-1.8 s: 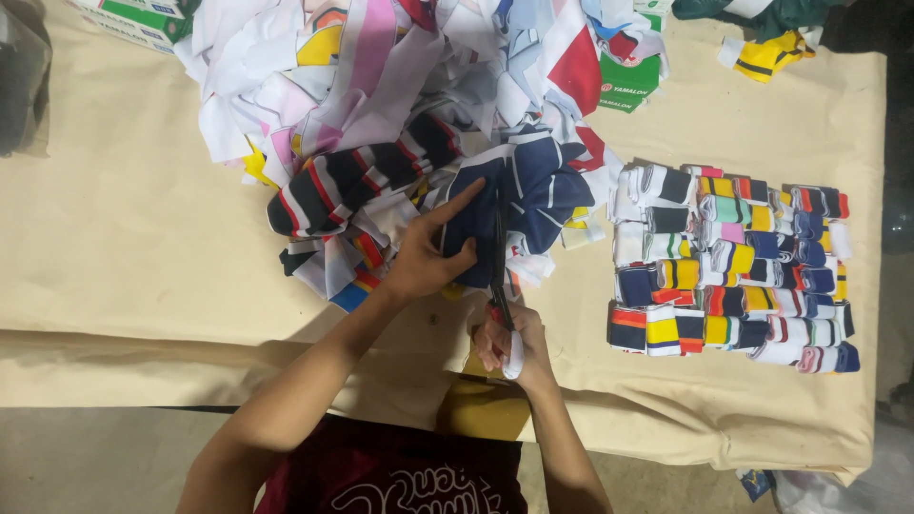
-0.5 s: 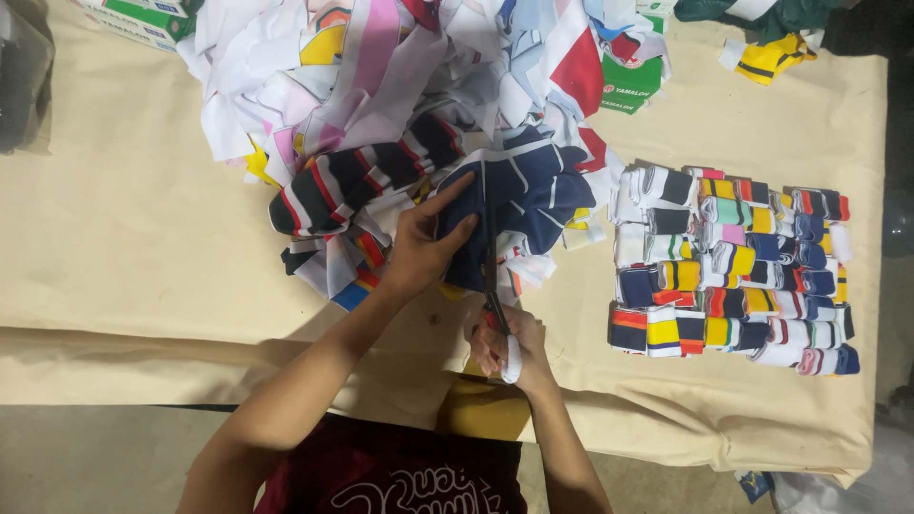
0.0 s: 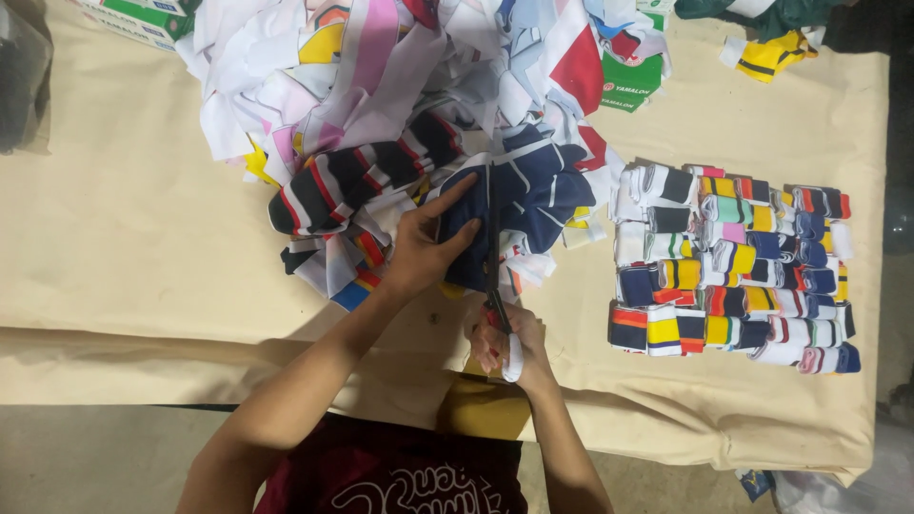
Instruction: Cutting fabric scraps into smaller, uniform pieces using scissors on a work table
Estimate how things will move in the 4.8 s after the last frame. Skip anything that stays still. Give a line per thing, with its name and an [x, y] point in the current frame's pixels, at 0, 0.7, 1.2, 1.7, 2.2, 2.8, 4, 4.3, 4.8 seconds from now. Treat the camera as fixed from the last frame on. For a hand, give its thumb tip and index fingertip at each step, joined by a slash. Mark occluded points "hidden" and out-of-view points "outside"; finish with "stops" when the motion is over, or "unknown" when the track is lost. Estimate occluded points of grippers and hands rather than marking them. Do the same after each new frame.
left hand: [479, 228]/[474, 177] [475, 224]/[470, 174] [480, 229]/[474, 178] [483, 234]/[479, 181] [484, 234]/[479, 181] [486, 236]/[482, 182] [485, 243]/[486, 192] stops

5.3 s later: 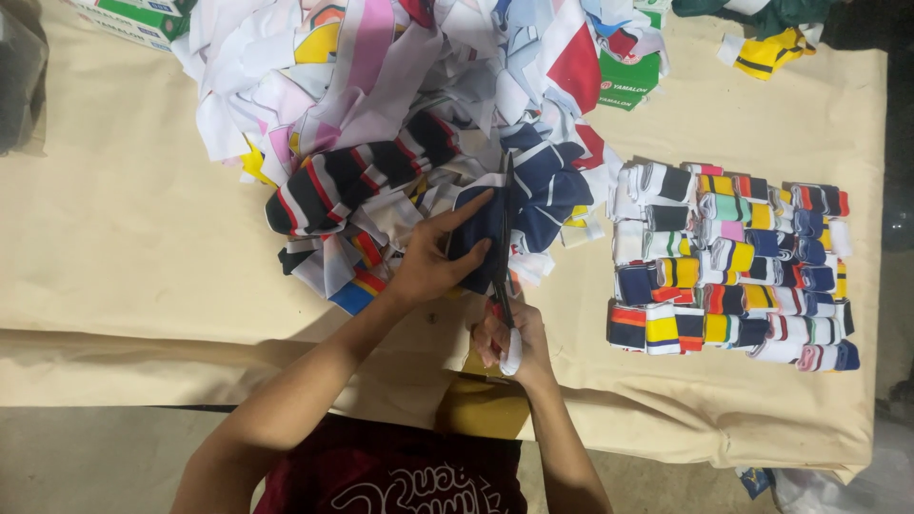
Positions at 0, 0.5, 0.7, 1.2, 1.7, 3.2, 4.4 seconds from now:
left hand: [483, 243]/[486, 194] [487, 243]/[489, 193] [480, 226]/[479, 184] [481, 222]/[480, 193] [477, 221]/[475, 194] [481, 225]/[480, 192] [484, 228]/[480, 189]

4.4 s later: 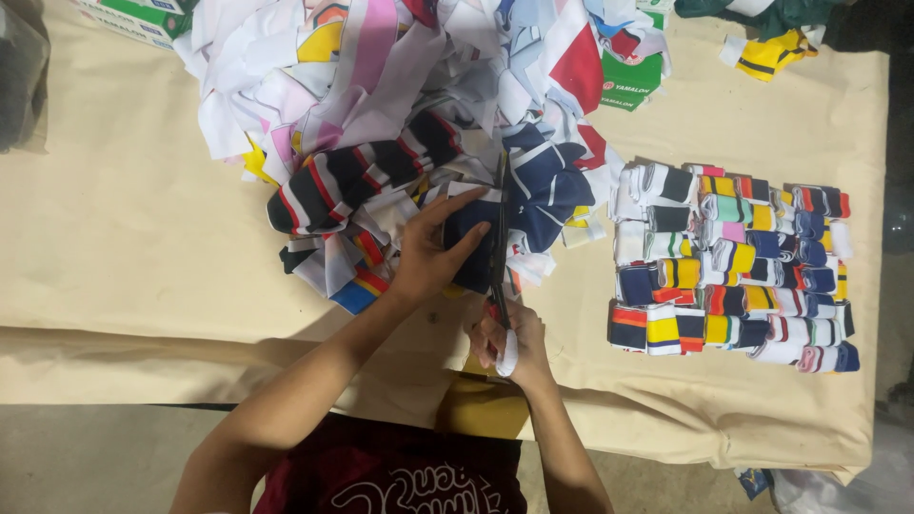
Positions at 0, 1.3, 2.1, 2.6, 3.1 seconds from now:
large fabric scissors: [498, 264] [501, 265] [534, 249] stops
left hand: [486, 228]/[483, 189] [487, 233]/[485, 193] [473, 222]/[462, 175] [457, 203]/[459, 172] [454, 201]/[460, 163]
right hand: [479, 316]/[479, 341] [482, 317]/[481, 343] [495, 289]/[497, 290] [509, 294]/[517, 299] [528, 269]/[538, 281]

